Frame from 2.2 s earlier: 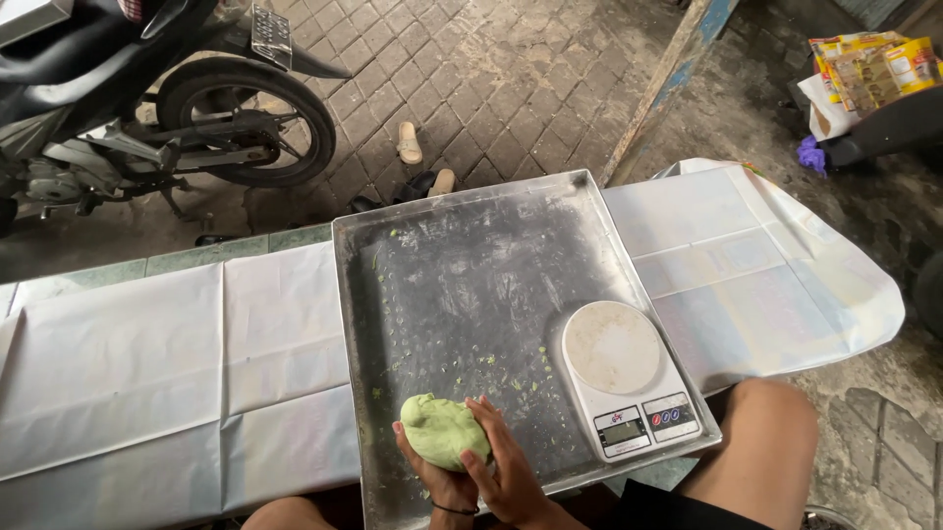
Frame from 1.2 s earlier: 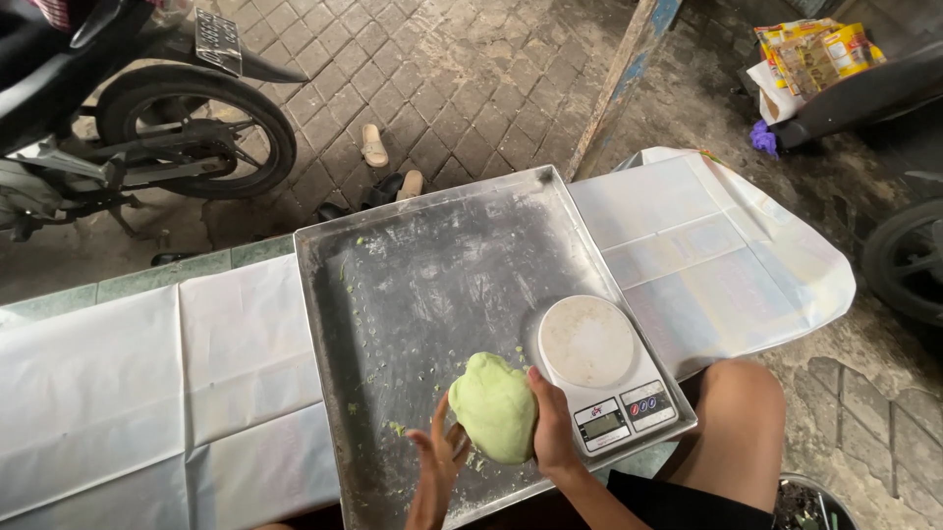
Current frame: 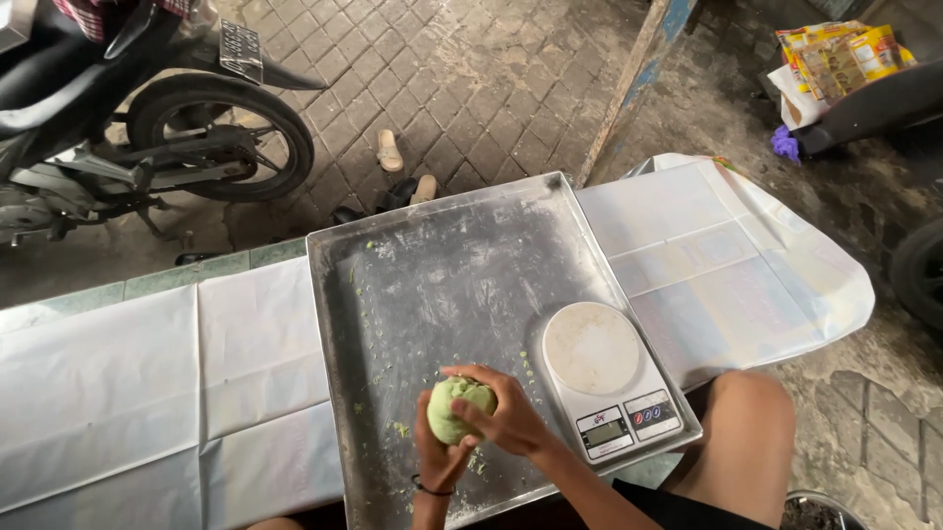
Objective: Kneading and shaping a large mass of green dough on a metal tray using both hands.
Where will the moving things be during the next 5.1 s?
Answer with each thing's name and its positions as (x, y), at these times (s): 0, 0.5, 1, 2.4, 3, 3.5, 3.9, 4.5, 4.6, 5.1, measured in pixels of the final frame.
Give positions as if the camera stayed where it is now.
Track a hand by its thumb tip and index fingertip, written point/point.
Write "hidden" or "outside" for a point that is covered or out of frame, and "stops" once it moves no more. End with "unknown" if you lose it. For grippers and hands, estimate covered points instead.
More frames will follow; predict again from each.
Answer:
green dough: (460, 411) (459, 402) (476, 413) (443, 406) (448, 418) (456, 437) (447, 416) (456, 401) (448, 402) (457, 412)
left hand: (481, 437)/(451, 388) (446, 402)/(467, 398) (458, 395)/(461, 406) (423, 423)/(421, 382) (431, 446)/(439, 395) (441, 446)/(453, 417) (460, 426)/(432, 393) (424, 388)/(439, 366) (420, 394)/(428, 367) (449, 373)/(450, 381)
right hand: (451, 405)/(443, 372) (435, 412)/(456, 382) (457, 382)/(472, 397) (462, 420)/(456, 396) (422, 455)/(447, 393) (456, 431)/(458, 437) (454, 430)/(453, 369) (451, 364)/(469, 392) (451, 376)/(455, 347) (449, 368)/(431, 382)

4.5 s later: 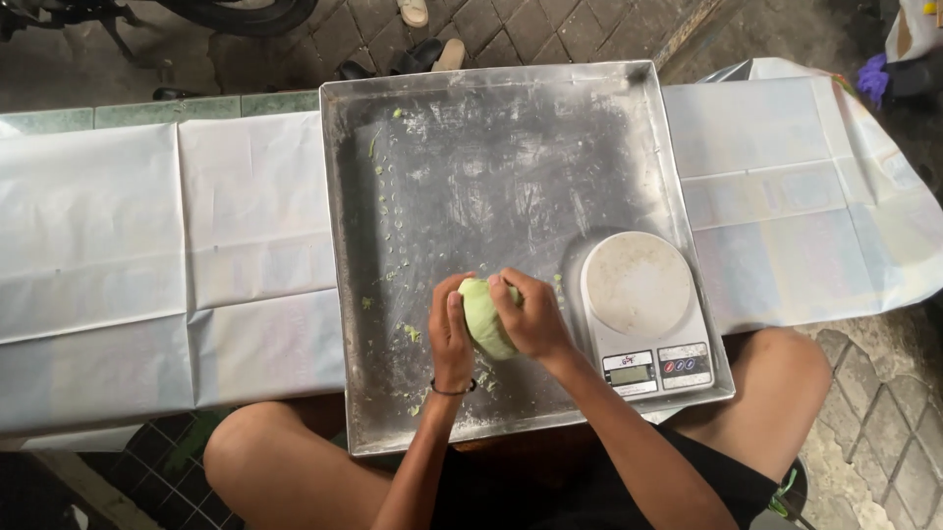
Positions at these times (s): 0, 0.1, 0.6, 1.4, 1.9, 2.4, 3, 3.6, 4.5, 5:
green dough: (488, 317) (480, 317) (484, 327) (486, 308) (475, 291) (488, 287) (472, 327) (527, 380) (476, 345) (485, 341)
left hand: (454, 297)/(473, 276) (450, 303)/(462, 276) (482, 286)/(479, 294) (462, 271)/(460, 242) (474, 280)/(462, 253) (450, 275)/(443, 248) (479, 345)/(445, 285) (534, 404)/(541, 325) (442, 338)/(466, 288) (499, 338)/(491, 306)
right hand: (490, 278)/(504, 310) (490, 291)/(495, 260) (482, 280)/(459, 291) (529, 239)/(507, 238) (452, 309)/(486, 256) (508, 247)/(492, 272) (520, 309)/(478, 275) (516, 359)/(525, 305) (442, 409)/(492, 291) (510, 288)/(516, 322)

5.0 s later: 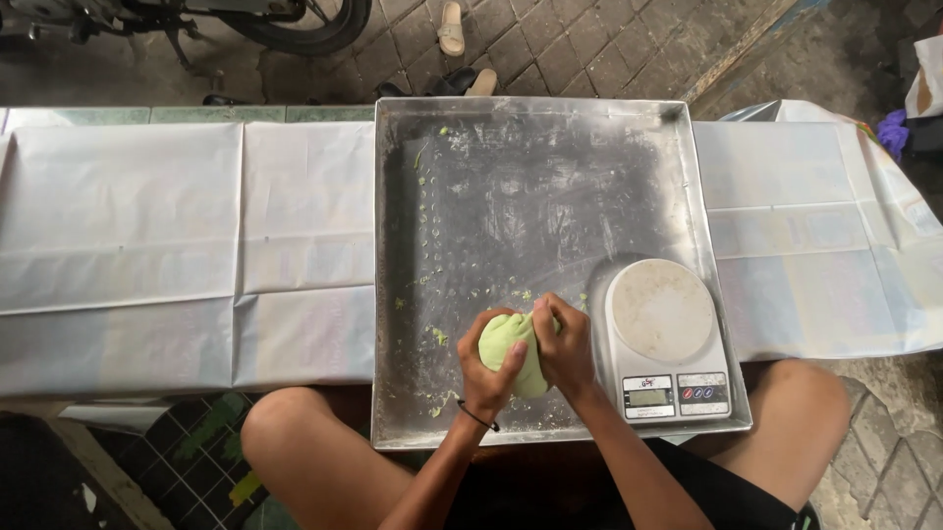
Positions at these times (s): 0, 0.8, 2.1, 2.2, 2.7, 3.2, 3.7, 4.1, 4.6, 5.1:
green dough: (511, 350) (518, 318) (502, 311) (496, 315) (498, 340) (520, 341) (496, 330) (512, 349) (496, 376) (508, 324)
left hand: (527, 347)/(519, 318) (493, 292)/(501, 268) (470, 312)/(480, 292) (451, 316)/(469, 300) (479, 336)/(485, 285) (452, 325)/(505, 301) (442, 315)/(455, 301) (476, 340)/(494, 324) (477, 320)/(523, 307) (530, 349)/(489, 283)
right hand: (538, 302)/(540, 335) (495, 353)/(519, 286) (529, 330)/(514, 276) (539, 323)/(513, 288) (517, 300)/(511, 317) (562, 301)/(544, 320) (561, 314)/(588, 278) (515, 355)/(517, 316) (499, 393)/(501, 349) (543, 304)/(510, 296)

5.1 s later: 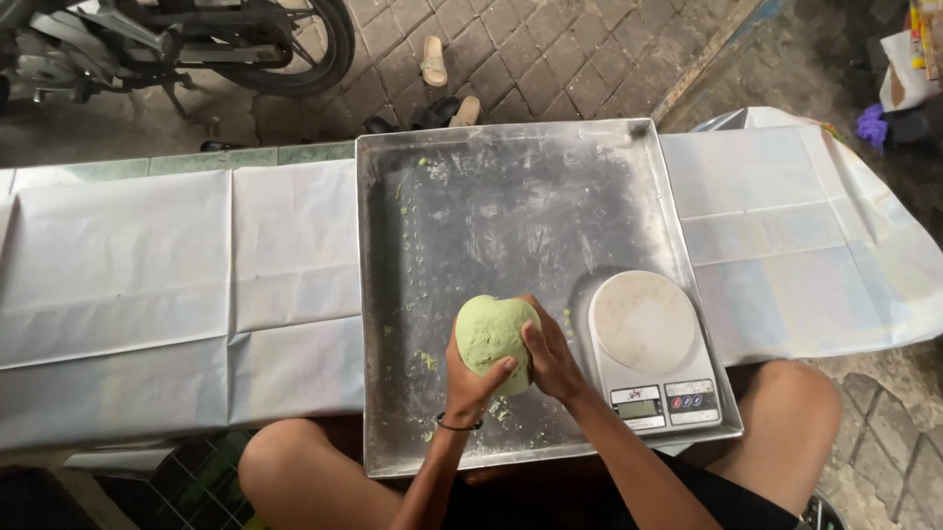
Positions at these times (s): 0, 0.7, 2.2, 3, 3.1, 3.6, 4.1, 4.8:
green dough: (497, 342) (541, 325) (490, 322) (500, 344) (501, 342) (503, 330) (504, 327) (516, 348)
left hand: (520, 364)/(478, 303) (470, 360)/(476, 281) (472, 327)/(469, 290) (506, 337)/(497, 329) (508, 332)/(496, 325) (507, 322)/(493, 307) (509, 308)/(493, 302) (438, 327)/(455, 294)
right hand: (526, 321)/(496, 315) (539, 312)/(542, 277) (495, 365)/(505, 291) (489, 324)/(518, 339) (491, 320)/(519, 337) (503, 317)/(501, 279) (505, 307)/(506, 297) (527, 311)/(539, 330)

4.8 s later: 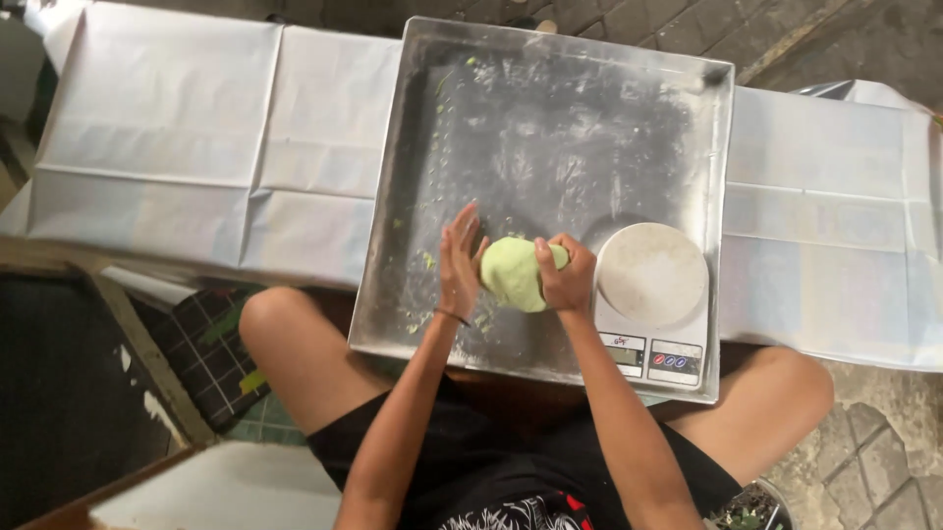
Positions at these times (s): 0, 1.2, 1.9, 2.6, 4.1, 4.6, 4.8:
green dough: (517, 272) (514, 266) (509, 274) (544, 270) (524, 269) (520, 254) (520, 252)
left hand: (445, 231)/(471, 206) (511, 238)/(509, 253) (511, 227)/(507, 252) (542, 259)/(519, 238) (517, 264)/(519, 235) (529, 235)/(524, 238) (514, 227)/(521, 233)
right hand: (538, 239)/(545, 262) (517, 256)/(519, 249) (514, 236)/(528, 266) (594, 245)/(575, 267) (530, 232)/(533, 270) (489, 276)/(540, 224) (488, 279)/(528, 231)

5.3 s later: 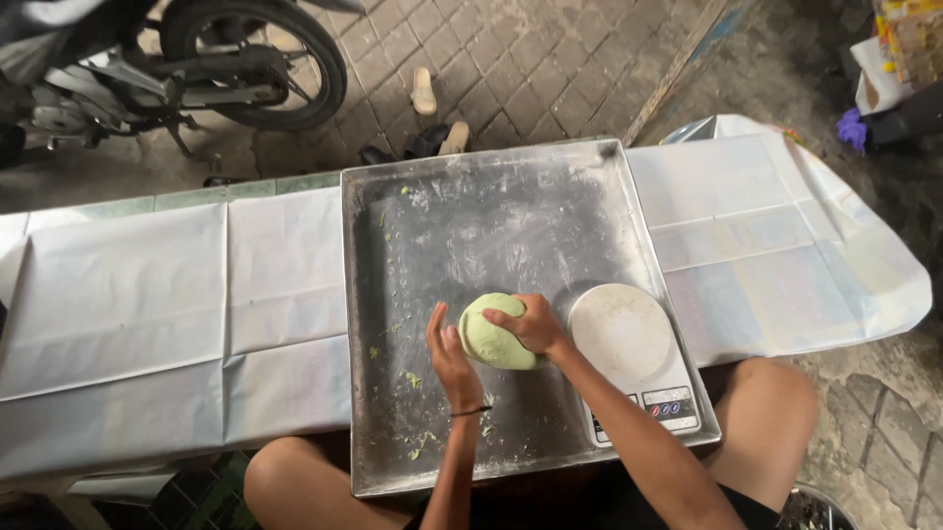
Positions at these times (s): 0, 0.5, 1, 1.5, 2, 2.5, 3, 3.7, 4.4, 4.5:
green dough: (497, 330) (490, 328) (496, 361) (497, 372) (490, 368) (480, 357) (489, 331) (498, 356) (508, 365) (508, 364)
left hand: (449, 326)/(444, 304) (481, 329)/(467, 301) (504, 351)/(489, 352) (492, 372)/(490, 349) (473, 353)/(476, 349) (472, 338)/(475, 337) (456, 350)/(448, 324) (501, 354)/(497, 334) (497, 367)/(480, 326) (500, 367)/(484, 334)
right hand: (480, 317)/(504, 326) (496, 352)/(501, 296) (500, 349)/(513, 352) (489, 336)/(520, 365) (490, 328)/(489, 303) (506, 382)/(488, 323) (484, 351)/(496, 313) (497, 356)/(500, 319) (505, 322)/(523, 351) (506, 327)/(523, 343)

